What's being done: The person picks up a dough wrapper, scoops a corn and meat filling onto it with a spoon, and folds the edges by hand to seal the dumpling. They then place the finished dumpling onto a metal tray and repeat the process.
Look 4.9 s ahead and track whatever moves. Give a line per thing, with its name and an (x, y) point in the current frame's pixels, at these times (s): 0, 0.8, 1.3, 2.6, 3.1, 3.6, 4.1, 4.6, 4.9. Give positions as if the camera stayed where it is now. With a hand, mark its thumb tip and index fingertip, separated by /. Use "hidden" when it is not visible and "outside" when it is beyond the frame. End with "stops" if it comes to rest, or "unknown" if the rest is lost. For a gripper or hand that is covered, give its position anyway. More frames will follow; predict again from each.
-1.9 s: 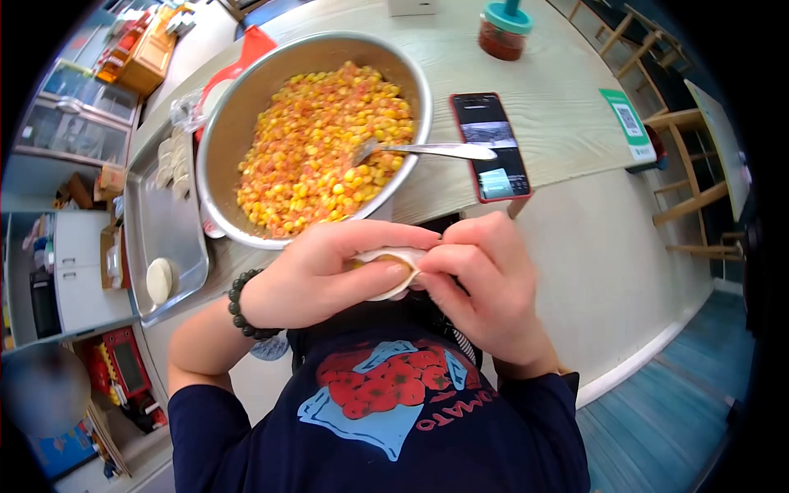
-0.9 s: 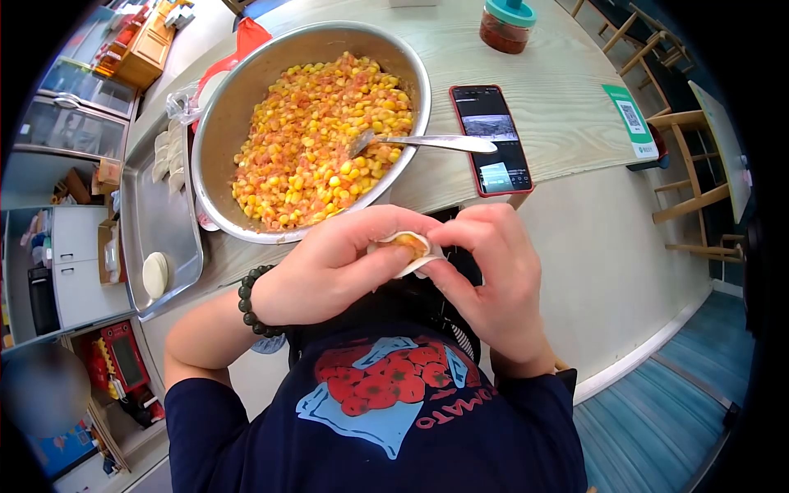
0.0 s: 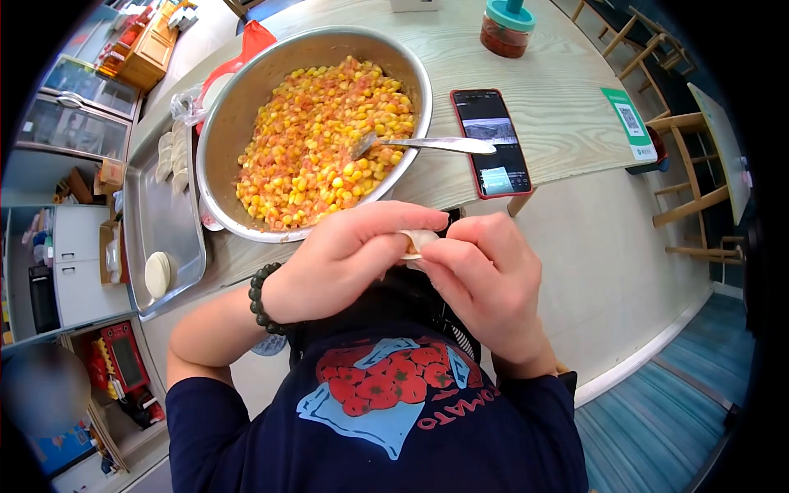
pleated dumpling: (415, 245) (423, 259) (424, 267) (414, 251) (416, 241) (244, 253) (167, 185) stops
left hand: (395, 244)/(435, 223) (414, 229)/(456, 234) (407, 239)/(446, 245) (416, 205)/(456, 221) (392, 180)/(452, 209) (257, 299)/(270, 199) (172, 195)/(169, 178) (164, 280)/(157, 266) (158, 275)/(157, 268)
right hand: (429, 255)/(440, 247) (437, 264)/(441, 250) (436, 267)/(442, 267) (433, 263)/(436, 244) (451, 243)/(460, 237) (436, 312)/(488, 203) (513, 252)/(530, 208) (527, 220)/(523, 197) (543, 222)/(536, 206)

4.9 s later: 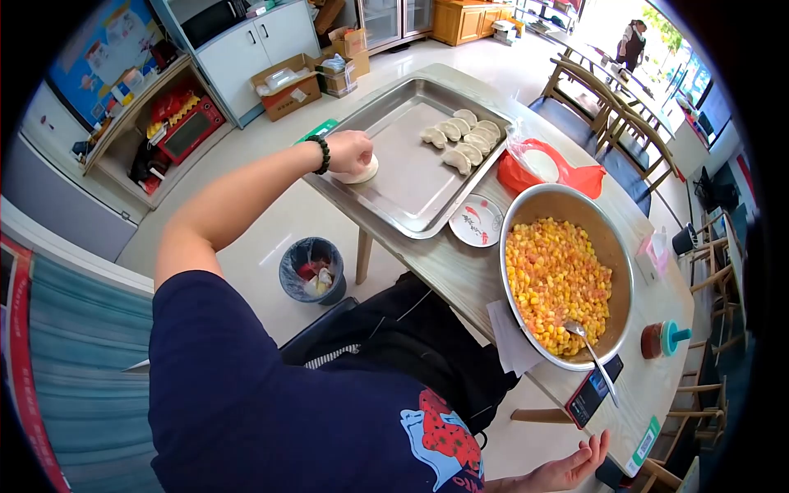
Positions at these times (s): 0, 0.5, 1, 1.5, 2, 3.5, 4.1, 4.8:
dumpling dough wrapper: (359, 168) (367, 137) (358, 222) (374, 220) (403, 237) (474, 289) (551, 304) (596, 298)
metal spoon: (594, 357) (594, 357) (594, 357) (594, 357) (594, 357) (553, 333) (611, 315) (621, 325)
left hand: (360, 169)/(363, 163) (353, 124)/(373, 127) (337, 196)/(390, 214) (341, 177)/(405, 197) (400, 204)/(440, 222) (463, 265)/(487, 270) (560, 262)/(575, 288) (602, 252)/(618, 282)
right hand: (590, 449)/(590, 440) (508, 369)/(500, 345) (347, 265)/(353, 230) (414, 228)/(444, 209) (416, 284)/(449, 237) (567, 359)/(568, 352) (623, 338)/(612, 328) (628, 358)/(632, 338)

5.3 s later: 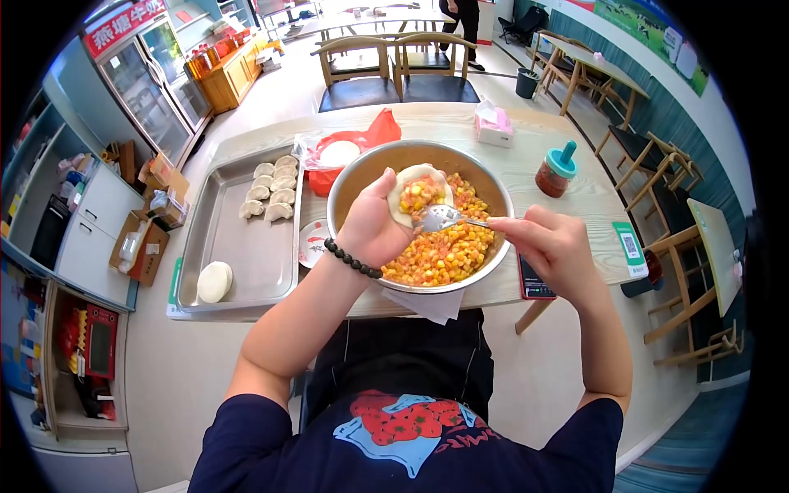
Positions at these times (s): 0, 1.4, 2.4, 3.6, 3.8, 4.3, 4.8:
dumpling dough wrapper: (419, 196) (444, 210) (419, 184) (417, 210) (416, 222) (415, 236) (413, 239)
metal spoon: (472, 222) (527, 234) stops
left hand: (389, 168)/(430, 167) (444, 183)/(465, 196) (426, 202)/(435, 173) (427, 243)/(437, 205) (411, 205)/(437, 206) (426, 233)/(444, 226) (425, 231)/(444, 232)
right hand: (515, 238)/(499, 225) (461, 218)/(464, 209) (488, 196)/(478, 193) (453, 228)/(463, 221) (450, 234)/(459, 225) (445, 248)/(451, 234) (442, 248)/(448, 239)

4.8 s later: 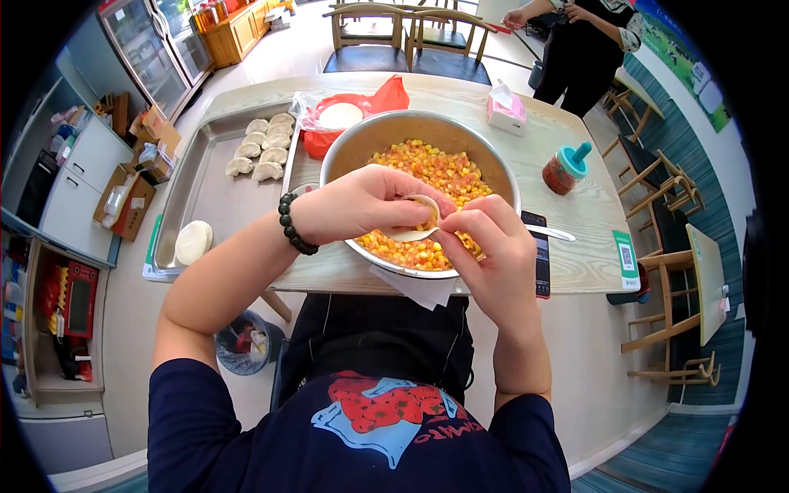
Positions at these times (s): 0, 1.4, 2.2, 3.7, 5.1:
dumpling dough wrapper: (415, 218) (433, 218) (432, 228) (392, 203) (382, 241)
left hand: (432, 212)/(450, 215) (431, 210)/(454, 198) (425, 208)/(443, 202) (381, 179)/(421, 164) (372, 181)/(426, 215)
right hand: (446, 233)/(455, 224) (450, 232)/(460, 222) (444, 221)/(452, 216) (415, 229)/(436, 204) (384, 256)/(386, 232)

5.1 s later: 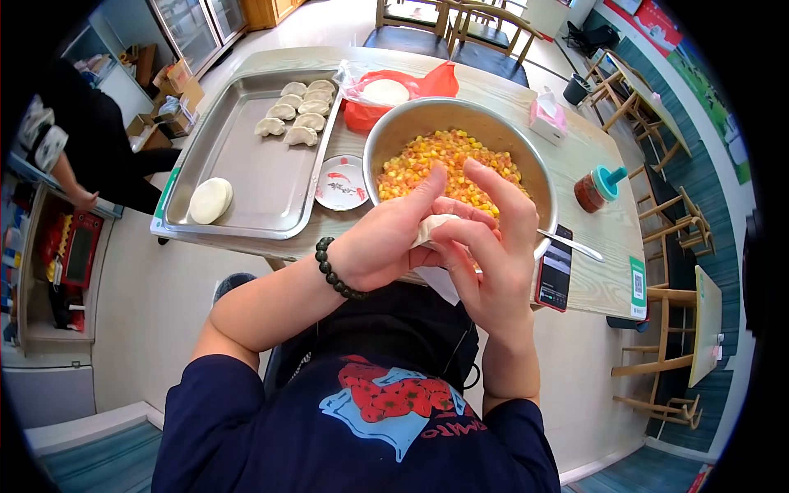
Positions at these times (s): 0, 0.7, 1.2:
dumpling dough wrapper: (434, 229) (418, 210) (418, 207)
left hand: (433, 165)/(479, 211) (385, 145)/(457, 164) (364, 142)/(448, 164)
right hand: (434, 245)/(443, 221) (444, 223)/(459, 216) (414, 231)/(442, 180)

